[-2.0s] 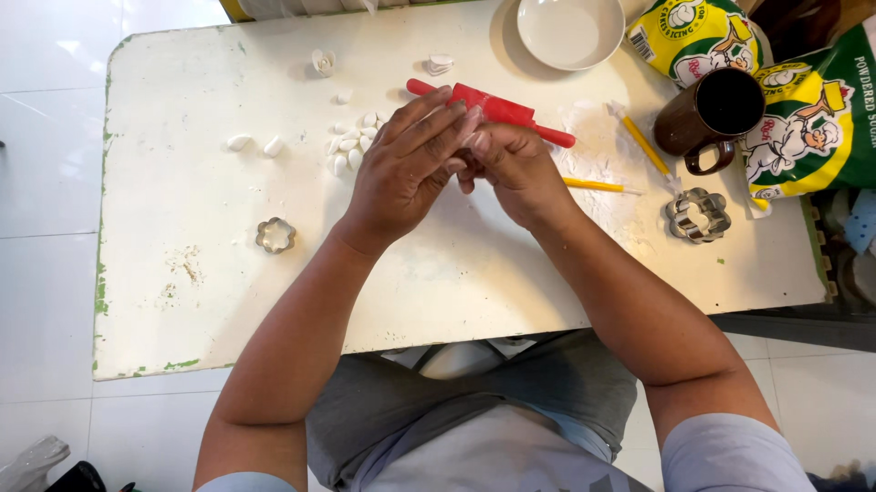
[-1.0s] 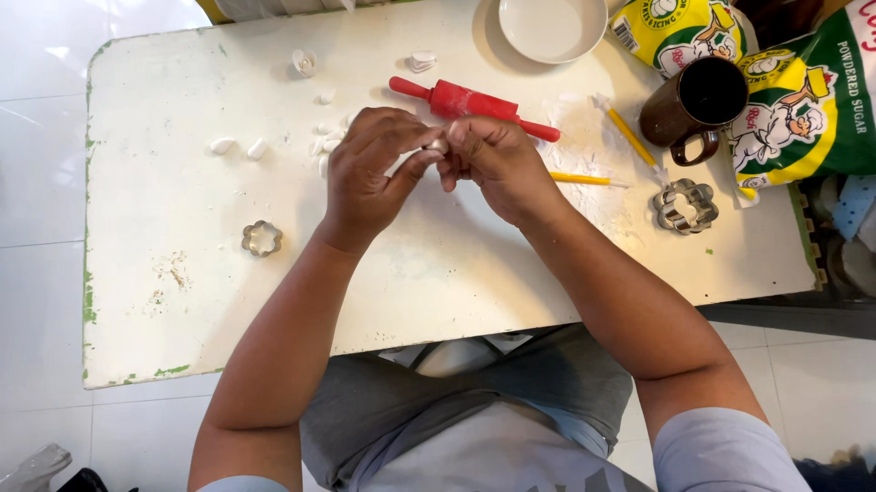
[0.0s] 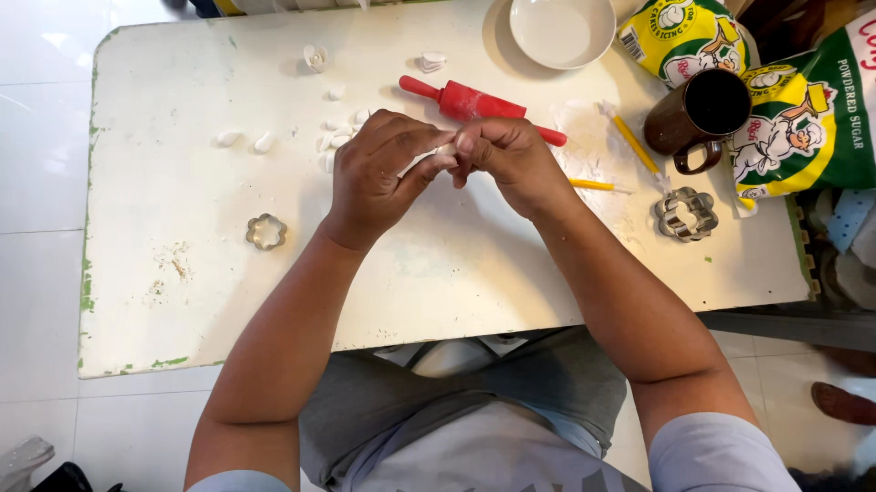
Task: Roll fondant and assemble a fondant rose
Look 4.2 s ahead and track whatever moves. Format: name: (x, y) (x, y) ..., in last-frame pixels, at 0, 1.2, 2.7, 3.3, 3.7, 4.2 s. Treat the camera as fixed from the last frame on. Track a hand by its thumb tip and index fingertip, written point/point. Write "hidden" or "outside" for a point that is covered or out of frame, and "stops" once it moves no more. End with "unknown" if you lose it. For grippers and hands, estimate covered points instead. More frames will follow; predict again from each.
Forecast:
left hand: (449, 157)/(449, 137) (448, 152)/(453, 136) (450, 148)/(447, 129) (449, 152)/(450, 127) (447, 152)/(444, 143) (452, 165)/(446, 156)
right hand: (457, 141)/(455, 156) (458, 148)/(457, 149) (480, 147)/(467, 135) (468, 139)/(441, 152) (461, 137)/(443, 156) (460, 155)/(448, 160)

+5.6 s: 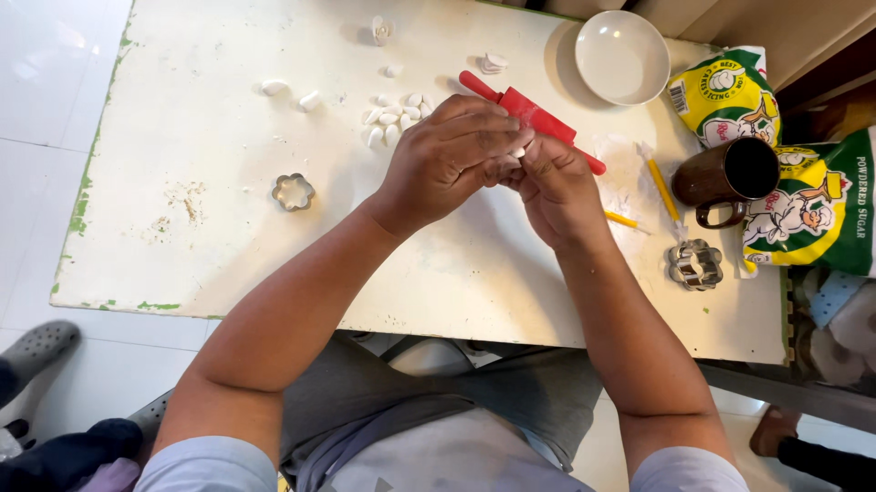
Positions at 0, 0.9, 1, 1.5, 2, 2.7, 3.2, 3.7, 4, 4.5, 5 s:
white fondant piece: (517, 153) (513, 167) (518, 162) (521, 168) (514, 158) (518, 160) (516, 166) (514, 176) (517, 170) (521, 160) (531, 193)
left hand: (514, 154)/(526, 139) (512, 165)/(522, 148) (522, 164)/(533, 139) (518, 174)/(531, 155) (516, 156)/(502, 155) (516, 153)/(530, 133) (515, 163)/(524, 145) (519, 178)/(523, 156) (523, 176)/(524, 159) (524, 169)/(530, 141) (541, 200)/(548, 175)
right hand: (528, 147)/(506, 156) (520, 162)/(502, 162) (521, 158)/(504, 161) (532, 163)/(513, 172) (527, 149)/(516, 161) (530, 146)/(519, 159) (529, 150)/(501, 161) (524, 160)/(502, 186) (515, 163)/(504, 174) (532, 150)/(507, 159) (585, 127)/(524, 95)

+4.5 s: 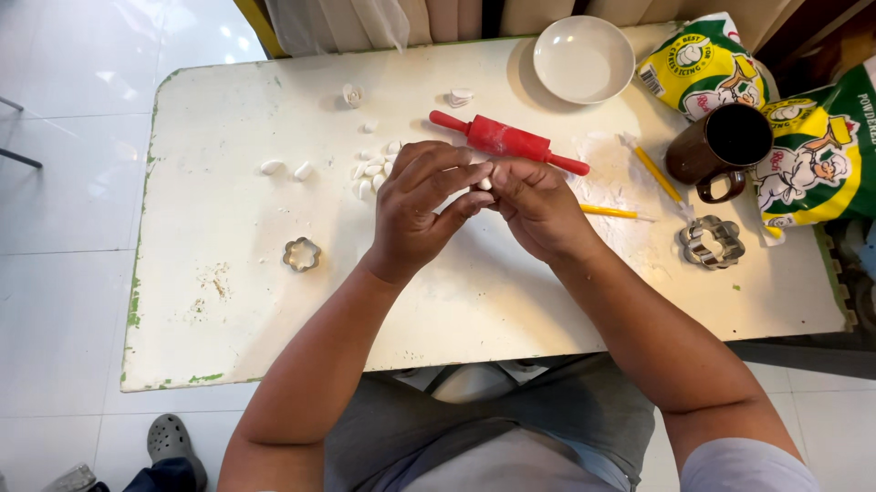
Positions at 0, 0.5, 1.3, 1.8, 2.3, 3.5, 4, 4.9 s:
red rolling pin: (508, 141) (508, 141) (508, 141) (508, 141) (508, 141) (508, 141) (508, 141) (510, 241)
white fondant piece: (485, 183) (505, 211) hidden hidden hidden (476, 244) hidden hidden
left hand: (486, 192)/(484, 167) (513, 216)/(515, 191) (515, 193)/(510, 131) (578, 322)/(614, 218) (584, 349)/(632, 248) (511, 205)/(502, 141) (460, 184)/(458, 167) (485, 193)/(472, 136)
right hand: (496, 171)/(475, 184) (543, 138)/(476, 123) (521, 170)/(454, 142) (515, 187)/(452, 160) (529, 206)/(487, 187) (508, 213)/(484, 202) (487, 222)/(482, 212) (535, 268)/(529, 224)

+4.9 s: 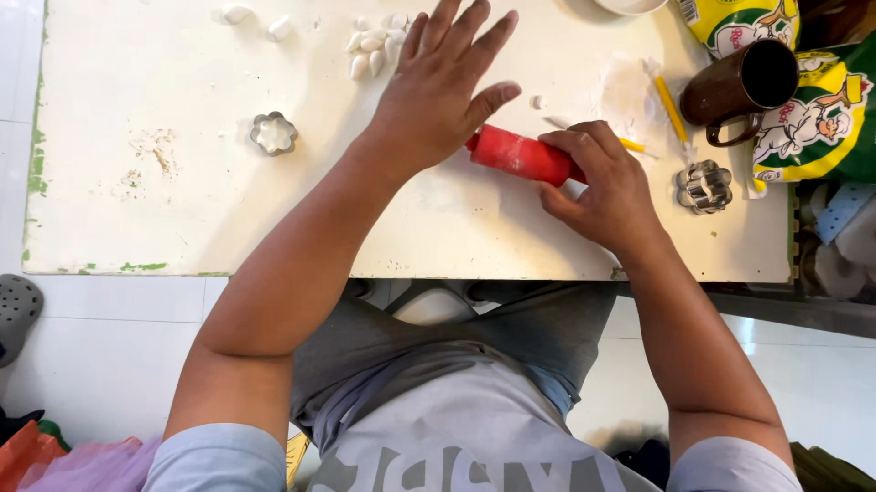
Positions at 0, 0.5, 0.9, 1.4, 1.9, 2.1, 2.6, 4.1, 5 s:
red rolling pin: (520, 156) (509, 171) (503, 169) (507, 163) (512, 155) (549, 96) (543, 101) (584, 98) (584, 98)
yellow modeling tool: (623, 142) (623, 142) (623, 142) (623, 142) (623, 142) hidden hidden (579, 149) (545, 140)
white fondant piece: hidden hidden hidden hidden (480, 163) (530, 90) (524, 107) (483, 148) (458, 162)
left hand: (515, 88)/(509, 16) (500, 112)/(504, 49) (502, 104)/(509, 39) (498, 99)/(506, 36) (498, 77)/(500, 12) (507, 68)/(515, 31) (524, 96)/(518, 97) (487, 150)/(492, 153) (468, 149)/(452, 143)
right hand: (543, 188)/(547, 137) (528, 189)/(522, 139) (533, 174)/(520, 125) (531, 172)/(521, 124) (514, 176)/(531, 127) (562, 115)/(549, 112) (564, 109)/(546, 114) (581, 152)/(579, 142) (538, 137)/(539, 114)

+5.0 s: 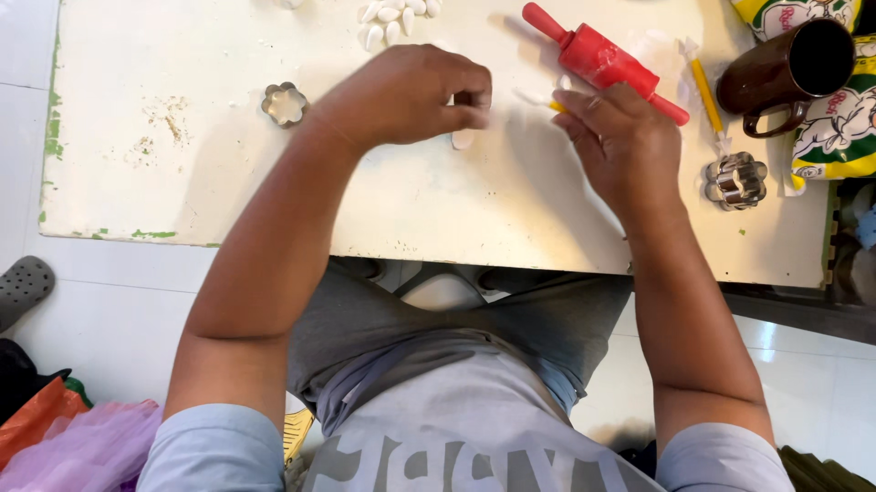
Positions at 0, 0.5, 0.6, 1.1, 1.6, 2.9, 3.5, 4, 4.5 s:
yellow modeling tool: (561, 108) (560, 138) (549, 147) (516, 153) (514, 161) (507, 152) (504, 156) (508, 148) (512, 149)
white fondant piece: (463, 137) (463, 137) (463, 137) (477, 138) (477, 140) (476, 141) (481, 140) (488, 137) (491, 138)
left hand: (483, 126)/(467, 119) (486, 132)/(467, 110) (474, 112)/(466, 99) (446, 164)/(481, 143) (448, 169)/(474, 151) (427, 167)/(461, 134) (432, 170)/(465, 134) (436, 161)/(472, 124) (439, 159)/(476, 126)
right hand: (559, 116)/(561, 91) (557, 142)/(555, 130) (542, 154)/(541, 138) (523, 160)/(522, 148) (517, 170)/(521, 155) (513, 152)/(512, 139) (509, 163)/(515, 152) (516, 153)/(523, 146) (518, 154)/(522, 141)

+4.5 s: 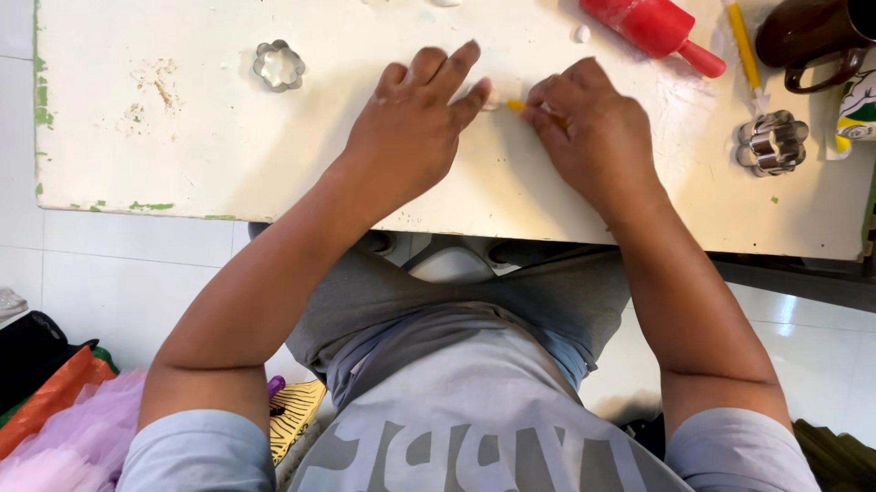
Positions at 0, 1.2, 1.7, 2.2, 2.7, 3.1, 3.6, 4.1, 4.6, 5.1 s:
yellow modeling tool: (523, 107) (531, 108) (529, 113) (530, 101) (576, 75) (555, 102) (537, 105) (546, 112) (548, 113) (541, 97)
left hand: (444, 121)/(484, 83) (432, 128)/(473, 94) (428, 127)/(470, 92) (426, 124)/(466, 92) (487, 119)/(475, 93) (464, 126)/(494, 92) (460, 138)/(498, 90) (458, 135)/(501, 95) (461, 130)/(503, 92) (462, 110)/(504, 78)
right hand: (529, 114)/(534, 99) (540, 115)/(538, 95) (540, 122)/(540, 103) (542, 104)/(542, 96) (580, 86)/(575, 66) (558, 109)/(550, 94) (553, 108)/(545, 96) (555, 114)/(553, 100) (553, 117)/(554, 105) (554, 95)/(554, 90)

